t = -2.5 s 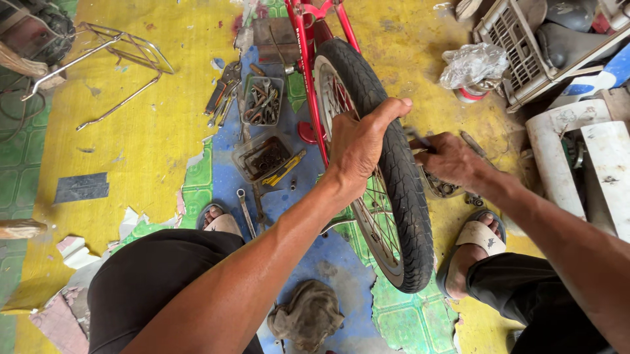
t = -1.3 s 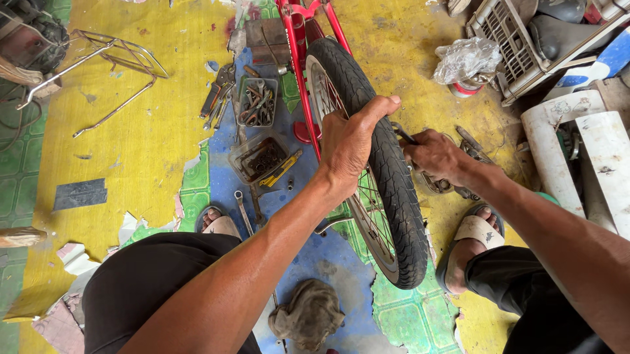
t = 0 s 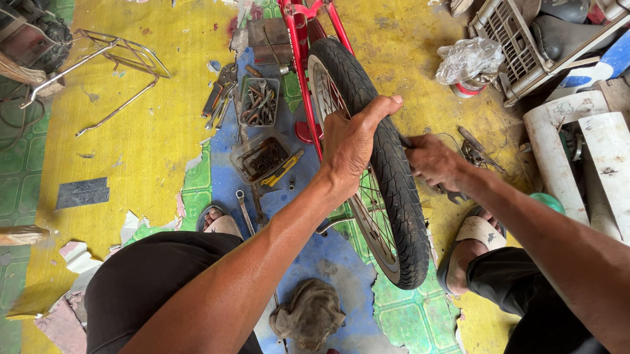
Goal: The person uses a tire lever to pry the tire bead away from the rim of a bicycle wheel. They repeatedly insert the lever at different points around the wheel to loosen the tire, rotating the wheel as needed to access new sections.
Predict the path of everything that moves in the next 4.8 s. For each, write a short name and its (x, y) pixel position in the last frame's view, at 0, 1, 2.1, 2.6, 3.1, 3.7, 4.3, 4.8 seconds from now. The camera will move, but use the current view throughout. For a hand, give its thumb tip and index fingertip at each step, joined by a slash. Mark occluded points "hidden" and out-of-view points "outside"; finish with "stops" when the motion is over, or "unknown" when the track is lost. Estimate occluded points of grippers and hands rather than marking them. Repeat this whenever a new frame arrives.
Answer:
dark metal wrench: (429, 167) (429, 133) (426, 131) (419, 147) (426, 146) (383, 88) (427, 120) (427, 141)
left hand: (393, 101)/(389, 124) (391, 104)/(394, 119) (394, 102)/(398, 115) (394, 101)/(398, 117) (396, 104)/(399, 117) stops
right hand: (408, 159)/(398, 148) (410, 119)/(405, 136) (407, 137)/(407, 139) (405, 151)/(403, 149) (412, 154)/(405, 145) (401, 111)/(393, 113) (417, 126)/(413, 130) (408, 149)/(411, 145)

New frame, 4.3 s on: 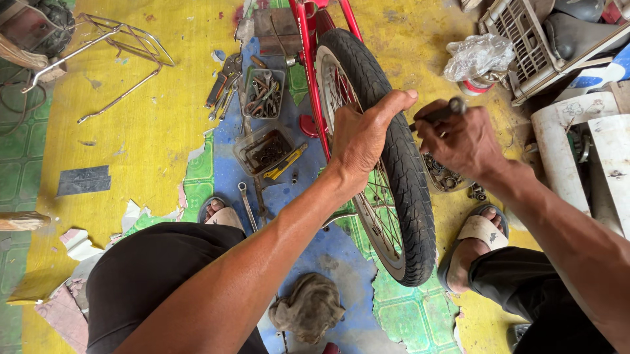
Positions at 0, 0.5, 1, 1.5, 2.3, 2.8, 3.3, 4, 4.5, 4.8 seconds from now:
dark metal wrench: (436, 115) (435, 137) (422, 133) (394, 75) (439, 136) (422, 110) (398, 65) (412, 107) (388, 103) (390, 84)
left hand: (406, 97)/(409, 111) (408, 98)/(410, 116) (409, 100)/(412, 112) (411, 102)/(409, 119) (411, 98)/(403, 123) (414, 102)/(413, 118) (403, 112)/(405, 120) (395, 123)/(395, 128) (401, 123)/(397, 125) (402, 123)/(396, 122)
right hand: (426, 122)/(422, 126) (416, 144)/(420, 141) (430, 133)/(420, 138) (405, 95)/(396, 92) (421, 141)/(424, 139) (417, 126)/(415, 122) (391, 85)/(396, 91) (404, 116)/(404, 115) (386, 113)/(390, 118) (386, 95)/(392, 107)

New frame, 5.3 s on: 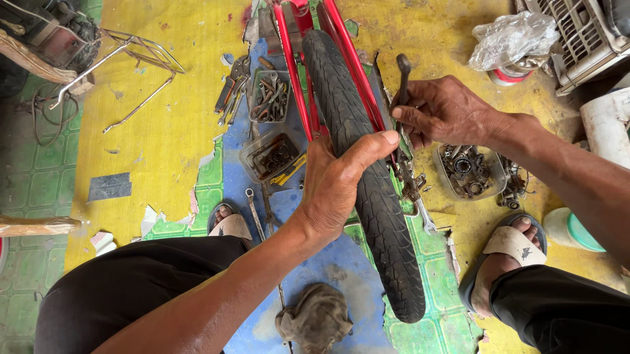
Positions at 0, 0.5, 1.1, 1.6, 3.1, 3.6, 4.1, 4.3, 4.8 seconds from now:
dark metal wrench: (402, 93) (395, 96) (401, 132) (403, 81) (395, 89) (407, 88) (394, 105) (390, 120) (398, 90)
left hand: (386, 140)/(390, 140) (387, 143)/(395, 144) (389, 143)/(394, 147) (390, 143)/(390, 143) (388, 143)/(393, 145) (390, 145)/(395, 149) (391, 145)/(397, 145) (394, 148)/(402, 148) (396, 150)/(397, 154)
right hand: (394, 113)/(401, 122) (391, 117)/(397, 124) (390, 115)/(395, 132) (397, 80)/(396, 97) (391, 91)/(395, 109) (402, 109)/(407, 112) (392, 129)/(394, 128) (406, 139)/(398, 139) (395, 112)/(400, 121)

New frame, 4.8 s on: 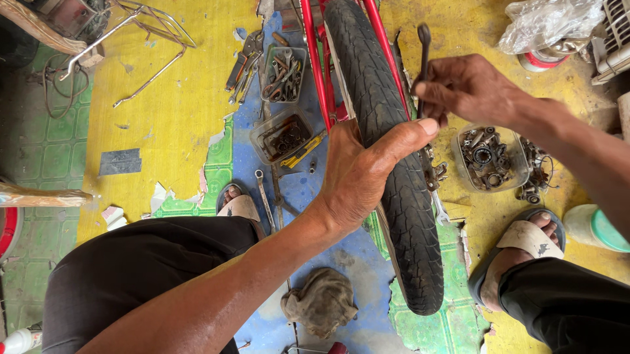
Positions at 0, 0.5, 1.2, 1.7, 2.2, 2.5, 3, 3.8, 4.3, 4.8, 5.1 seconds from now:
dark metal wrench: (423, 69) (432, 72) (445, 78) (441, 83) (412, 69) (424, 67) (444, 65) (431, 87) (433, 77) (435, 69) (453, 68)
left hand: (425, 130)/(425, 135) (426, 135)/(426, 142) (426, 134)/(424, 139) (426, 134)/(428, 134) (428, 134)/(428, 134) (428, 137)/(433, 141) (427, 136)/(428, 138) (431, 138)/(431, 141) (431, 150)/(437, 132) (429, 138)/(430, 138) (429, 135)/(429, 138)
right hand: (419, 92)/(422, 103) (404, 113)/(399, 120) (432, 101)/(438, 104) (427, 115)/(428, 112) (412, 86)/(417, 99) (403, 113)/(397, 120) (449, 51)/(447, 69) (423, 119)/(427, 115) (399, 92)/(402, 101) (430, 66)/(425, 77) (446, 81)/(449, 91)

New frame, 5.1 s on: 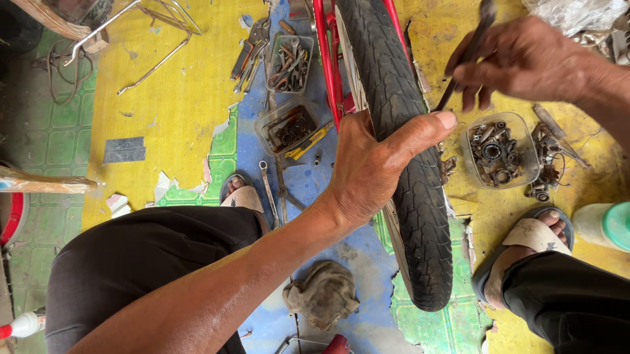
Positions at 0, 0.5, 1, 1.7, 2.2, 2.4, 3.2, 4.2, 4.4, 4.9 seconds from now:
dark metal wrench: (467, 57) (451, 77) (433, 66) (443, 59) (466, 64) (456, 72) hidden (472, 93) (464, 70) (473, 52)
left hand: (443, 125)/(441, 129) (443, 146)/(456, 124) (448, 140)/(449, 131) (443, 143)/(443, 132) (444, 148)/(454, 131) (443, 149)/(458, 126) (445, 137)/(451, 125) (452, 144)/(471, 122) (460, 144)/(473, 125) (467, 143)/(472, 136)
right hand: (459, 71)/(461, 82) (440, 106)/(450, 105) (434, 91)/(436, 96) (436, 61)/(432, 72) (459, 90)/(469, 100) (443, 100)/(446, 104) (407, 101)/(406, 112) (455, 120)/(456, 103) (456, 97)/(458, 95) (405, 100)/(402, 109)

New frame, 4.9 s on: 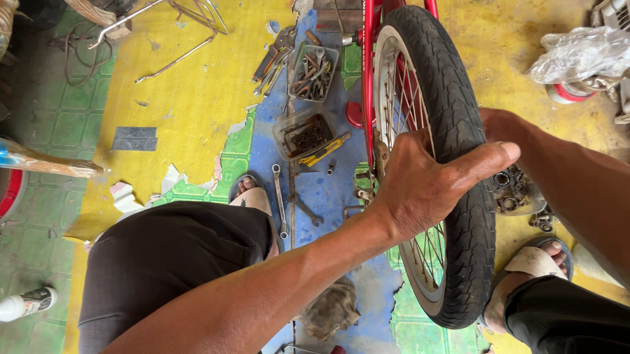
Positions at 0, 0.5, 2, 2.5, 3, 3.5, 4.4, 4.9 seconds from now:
dark metal wrench: (502, 83) (517, 65) (517, 166) (519, 115) (522, 60) (526, 166) (512, 212) (518, 198)
left hand: (504, 170)/(511, 164) (499, 169)/(514, 154) (490, 167)/(519, 152) (499, 173)/(518, 164) (511, 177)/(516, 167) (490, 171)/(515, 156) (488, 174)/(517, 155) (495, 173)/(520, 155)
right hand: (425, 121)/(420, 129) (496, 81)/(499, 94) (506, 172)/(494, 154) (425, 110)/(424, 118) (504, 70)/(503, 85) (504, 177)/(498, 161) (500, 215)/(496, 193) (507, 201)/(502, 183)

